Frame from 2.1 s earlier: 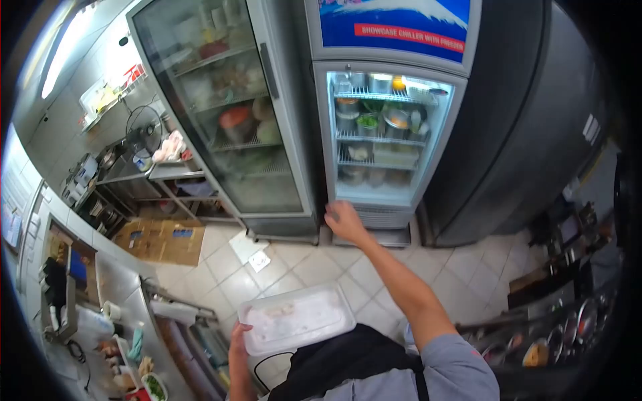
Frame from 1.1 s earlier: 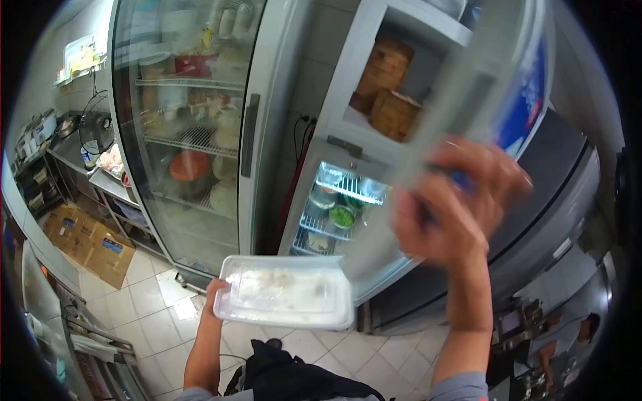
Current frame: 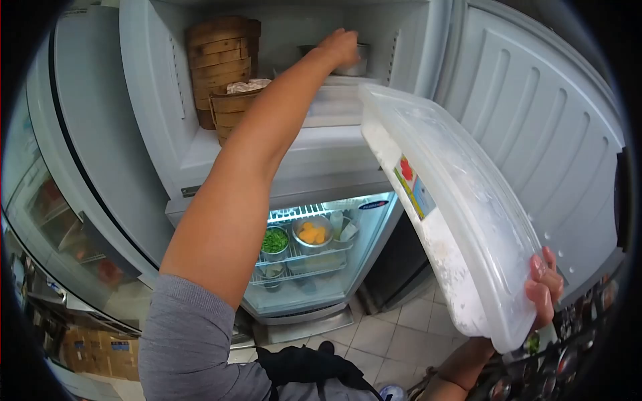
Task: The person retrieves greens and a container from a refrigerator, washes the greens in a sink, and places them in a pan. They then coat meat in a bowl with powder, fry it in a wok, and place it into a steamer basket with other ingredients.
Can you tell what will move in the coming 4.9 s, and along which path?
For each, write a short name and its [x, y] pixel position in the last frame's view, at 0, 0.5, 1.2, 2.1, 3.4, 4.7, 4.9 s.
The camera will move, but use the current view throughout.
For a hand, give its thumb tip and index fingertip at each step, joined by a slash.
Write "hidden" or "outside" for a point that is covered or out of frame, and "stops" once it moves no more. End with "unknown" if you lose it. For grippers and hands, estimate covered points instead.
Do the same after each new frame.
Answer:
translucent lidded rectangular container: [456, 211] [422, 136] [373, 63] hidden hidden hidden hidden
small cylindrical metal pot: [352, 60] [364, 50] [388, 30] hidden hidden hidden hidden
steel bowl of marinated meat: hidden hidden hidden hidden hidden [267, 325] [253, 354]

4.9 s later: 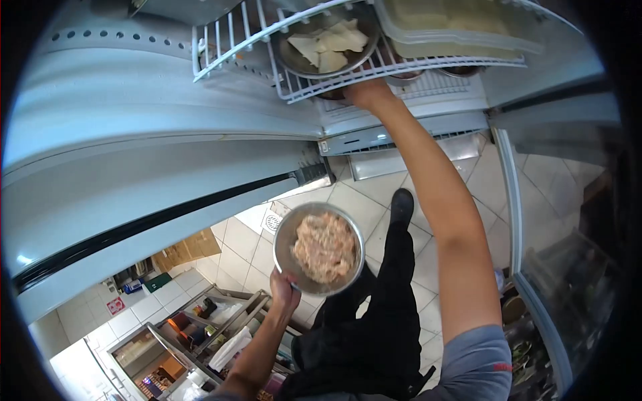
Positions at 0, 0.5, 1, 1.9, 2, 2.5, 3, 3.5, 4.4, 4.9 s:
left hand: [280, 265]/[288, 261] [298, 277]/[295, 264] [311, 274]/[302, 259] [311, 151]/[311, 152] [327, 215]/[332, 221] outside outside outside outside outside
right hand: [349, 83]/[345, 68] [340, 48]/[339, 35] [363, 41]/[360, 30] [538, 389]/[536, 384] unknown

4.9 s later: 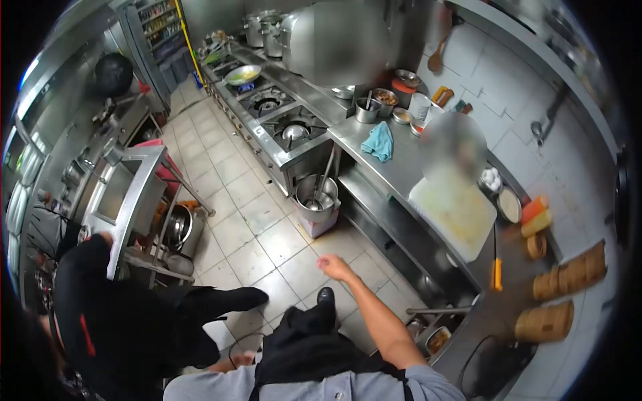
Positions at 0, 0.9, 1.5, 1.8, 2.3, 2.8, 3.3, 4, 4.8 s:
raw chicken pieces: [241, 367] [331, 325] [360, 315] [300, 317] [234, 222] [448, 156] [481, 214] [472, 205] [464, 177]
small steel mixing bowl: hidden hidden hidden [374, 53] [390, 116] [454, 180] stops
orange-handled knife: [497, 261] [497, 261] [497, 261] [497, 261] [497, 261] [500, 250] [495, 223] [498, 257] hidden
left hand: [256, 350]/[251, 355] [332, 321]/[335, 326] [360, 312]/[365, 312] [295, 312]/[301, 312] [238, 208]/[241, 213] [455, 143]/[451, 148] [485, 204]/[483, 201] [484, 193]/[483, 189] [463, 159]/[460, 166]
right hand: [317, 262]/[319, 262] [315, 70]/[319, 71] [323, 64]/[326, 61] [353, 60]/[358, 56] [397, 111]/[399, 111] [499, 256]/[504, 256] [499, 233]/[487, 231] [493, 260]/[498, 262] [474, 158]/[469, 159]

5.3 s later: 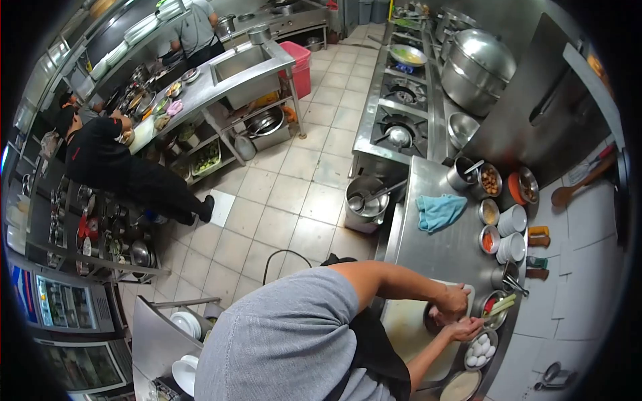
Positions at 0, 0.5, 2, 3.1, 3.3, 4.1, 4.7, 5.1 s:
left hand: [448, 318]/[455, 310] [453, 280]/[465, 269] [235, 54]/[235, 56] unknown
right hand: [484, 318]/[475, 318] [466, 337]/[472, 335] [233, 51]/[233, 53] unknown

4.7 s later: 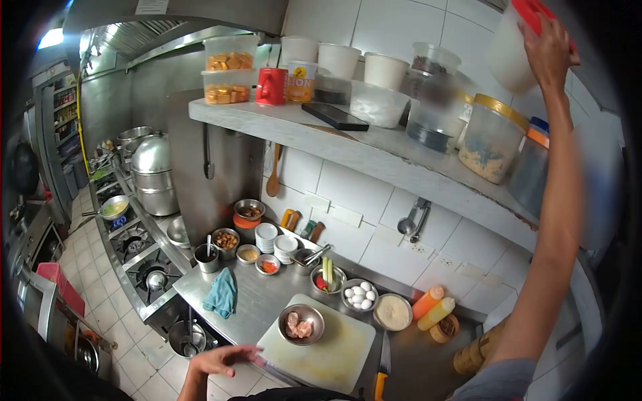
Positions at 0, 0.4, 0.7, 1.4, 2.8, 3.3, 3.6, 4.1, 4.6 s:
plastic jar of white powder: [517, 52] [94, 183] [114, 390] [111, 387] [193, 366] [252, 340] [249, 333] [212, 333] [182, 320]
red jar lid: [544, 25] outside [131, 364] [115, 370] [265, 294] [265, 294] [265, 294] [265, 294] [245, 290]
metal spoon: hidden hidden hidden hidden [201, 371] [280, 332] [309, 310] [245, 310] [189, 310]
left hand: [237, 373]/[261, 350] [75, 277]/[140, 213] outside/[107, 381] outside/[108, 390] [159, 375]/[178, 363] [209, 344]/[230, 335] [209, 338]/[228, 330] [173, 333]/[192, 330] [148, 321]/[168, 315]
right hand: [527, 22]/[539, 10] [151, 163]/outside [128, 378]/[129, 372] [110, 364]/[101, 354] [207, 365]/[210, 364] [293, 329]/[295, 330] [327, 309]/[327, 312] [262, 312]/[264, 313] [244, 290]/[246, 292]

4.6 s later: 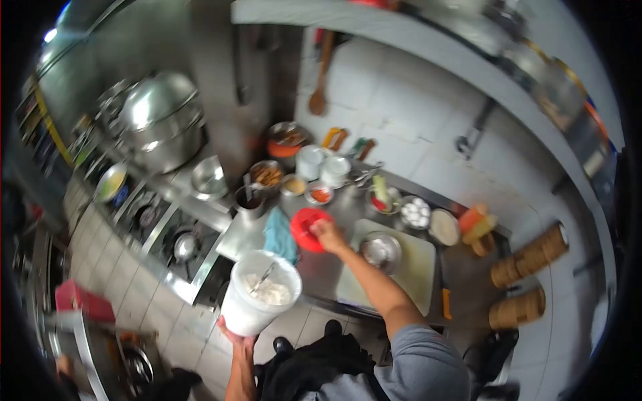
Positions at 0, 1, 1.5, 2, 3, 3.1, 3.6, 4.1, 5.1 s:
red jar lid: [312, 230] [516, 106] [575, 62] hidden hidden hidden hidden hidden hidden
long metal tongs: hidden hidden hidden hidden [95, 234] [94, 235] [137, 253] [114, 86] [149, 80]
domed steel steamer lid: [159, 99] [159, 99] [159, 99] [159, 99] [159, 99] [159, 99] [156, 102] [140, 81] [138, 80]
left hand: [221, 315]/[238, 295] [570, 191]/[581, 137] [383, 290]/[360, 263] unknown

